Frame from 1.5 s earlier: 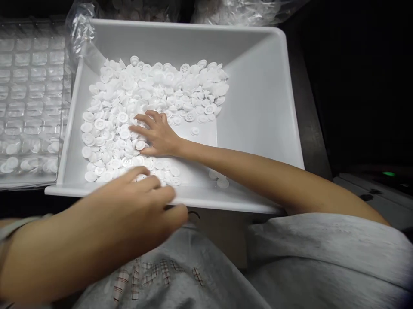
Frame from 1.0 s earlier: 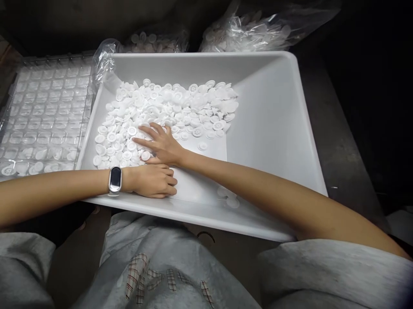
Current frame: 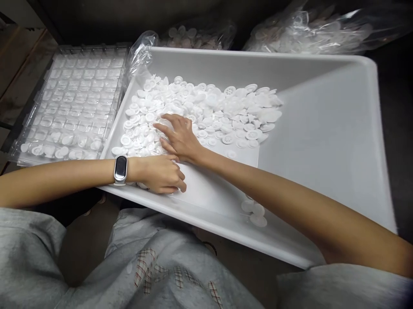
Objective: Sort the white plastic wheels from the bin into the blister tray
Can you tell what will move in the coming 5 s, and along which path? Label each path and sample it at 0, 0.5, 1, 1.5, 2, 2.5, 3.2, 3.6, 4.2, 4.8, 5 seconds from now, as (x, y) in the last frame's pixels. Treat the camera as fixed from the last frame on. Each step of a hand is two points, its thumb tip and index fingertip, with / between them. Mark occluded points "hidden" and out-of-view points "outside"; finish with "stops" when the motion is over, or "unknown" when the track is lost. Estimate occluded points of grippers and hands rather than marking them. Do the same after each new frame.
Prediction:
handful of white plastic wheels: hidden hidden (253, 99) (244, 99) (240, 93) (206, 113) (133, 154) (131, 153) (146, 162) (153, 163) (153, 162)
white plastic wheel: hidden hidden hidden hidden hidden hidden hidden hidden (162, 136) (171, 136) (169, 136)
left hand: (176, 188)/(175, 193) (181, 201)/(175, 196) (181, 187)/(173, 190) (148, 216)/(174, 218) (106, 174)/(118, 179) (131, 151)/(135, 146) (131, 147)/(142, 140) (130, 147)/(140, 136) (136, 144)/(143, 132) (144, 145)/(152, 132) (145, 145)/(152, 132)
right hand: (160, 139)/(152, 125) (191, 125)/(189, 108) (217, 110)/(245, 90) (216, 105)/(228, 94) (224, 91)/(231, 85) unknown

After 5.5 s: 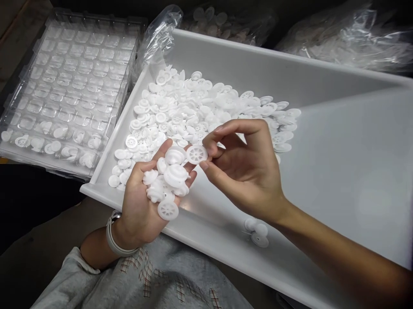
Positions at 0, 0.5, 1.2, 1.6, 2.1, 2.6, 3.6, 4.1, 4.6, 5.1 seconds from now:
handful of white plastic wheels: (168, 180) (168, 179) (170, 178) (169, 179) (170, 180) (170, 180) (170, 180) (174, 182) (177, 186) (177, 182)
white plastic wheel: (197, 154) (197, 153) (248, 201) (249, 204) (253, 212) stops
white plastic wheel: hidden hidden (188, 170) (189, 170) (196, 163) (197, 163) (195, 161) (202, 165) (205, 171) (201, 170)
white plastic wheel: hidden hidden hidden hidden hidden hidden hidden (184, 153) (199, 146) (227, 142)
left hand: (159, 155)/(170, 139) (159, 155)/(169, 138) (160, 156)/(172, 137) (162, 156)/(172, 137) (163, 157)/(175, 137) (163, 157)/(167, 136) (162, 157)/(169, 137) (167, 158)/(183, 137) (169, 161)/(187, 143) (168, 161)/(184, 142)
right hand: (200, 162)/(220, 142) (191, 163)/(196, 140) (248, 200)/(239, 198) (202, 183)/(196, 170) (205, 160)/(208, 170) (209, 157)/(212, 167) (198, 172)/(191, 157) (198, 163)/(182, 143) (199, 151)/(195, 140) (221, 152)/(228, 139)

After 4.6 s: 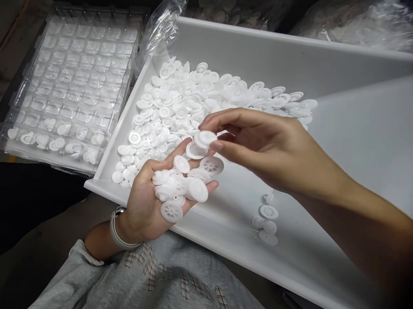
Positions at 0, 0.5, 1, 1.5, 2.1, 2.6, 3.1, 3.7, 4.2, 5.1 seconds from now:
handful of white plastic wheels: (182, 182) (182, 177) (180, 181) (184, 180) (184, 182) (184, 186) (179, 186) (181, 190) (181, 189) (172, 181)
white plastic wheel: (211, 166) (208, 165) (210, 166) (213, 167) (212, 167) (217, 172) (210, 168) (216, 170) (212, 169) (202, 163)
white plastic wheel: (205, 139) (236, 134) (205, 160) (195, 162) hidden hidden hidden hidden hidden hidden
white plastic wheel: hidden hidden hidden hidden hidden hidden (180, 166) (184, 168) (197, 149) (187, 146)
left hand: (173, 156)/(192, 137) (172, 156)/(189, 136) (173, 157)/(191, 137) (175, 155)/(193, 137) (174, 157)/(194, 138) (177, 157)/(196, 138) (170, 156)/(193, 136) (174, 158)/(188, 153) (170, 157)/(195, 139) (163, 157)/(183, 134)
right hand: (205, 144)/(201, 134) (229, 145)/(237, 130) (218, 165)/(203, 173) (204, 148)/(202, 145) (236, 132)/(235, 127) (190, 150)/(193, 160) (235, 190)/(253, 195) (200, 174)/(174, 161) (196, 140)/(200, 148) (267, 229)/(261, 228)

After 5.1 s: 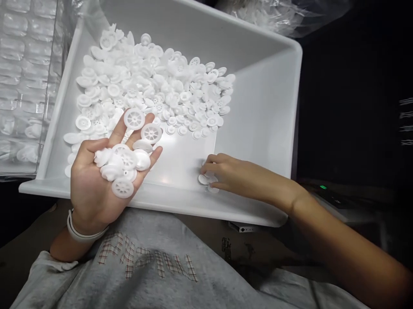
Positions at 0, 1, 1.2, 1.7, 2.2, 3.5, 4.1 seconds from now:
white plastic wheel: (134, 118) (135, 117) (135, 117) (139, 119) (195, 165) hidden hidden
white plastic wheel: hidden (159, 117) (138, 130) (132, 136) stops
left hand: (111, 133)/(129, 107) (109, 131)/(132, 107) (111, 130)/(135, 108) stops
right hand: (211, 179)/(207, 180) (159, 132)/(154, 110) (140, 144)/(127, 125) (135, 119)/(132, 116) (194, 163)/(191, 170) (143, 128)/(132, 109) (152, 149)/(145, 142)

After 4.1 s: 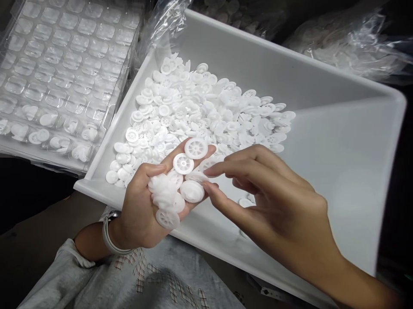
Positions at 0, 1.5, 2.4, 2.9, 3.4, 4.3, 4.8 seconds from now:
right hand: (206, 184)/(204, 178) (217, 176)/(223, 178) (198, 195)/(198, 183) (215, 190)/(214, 186) (219, 180)/(211, 183) (221, 188)/(207, 189) (225, 202)/(211, 198)

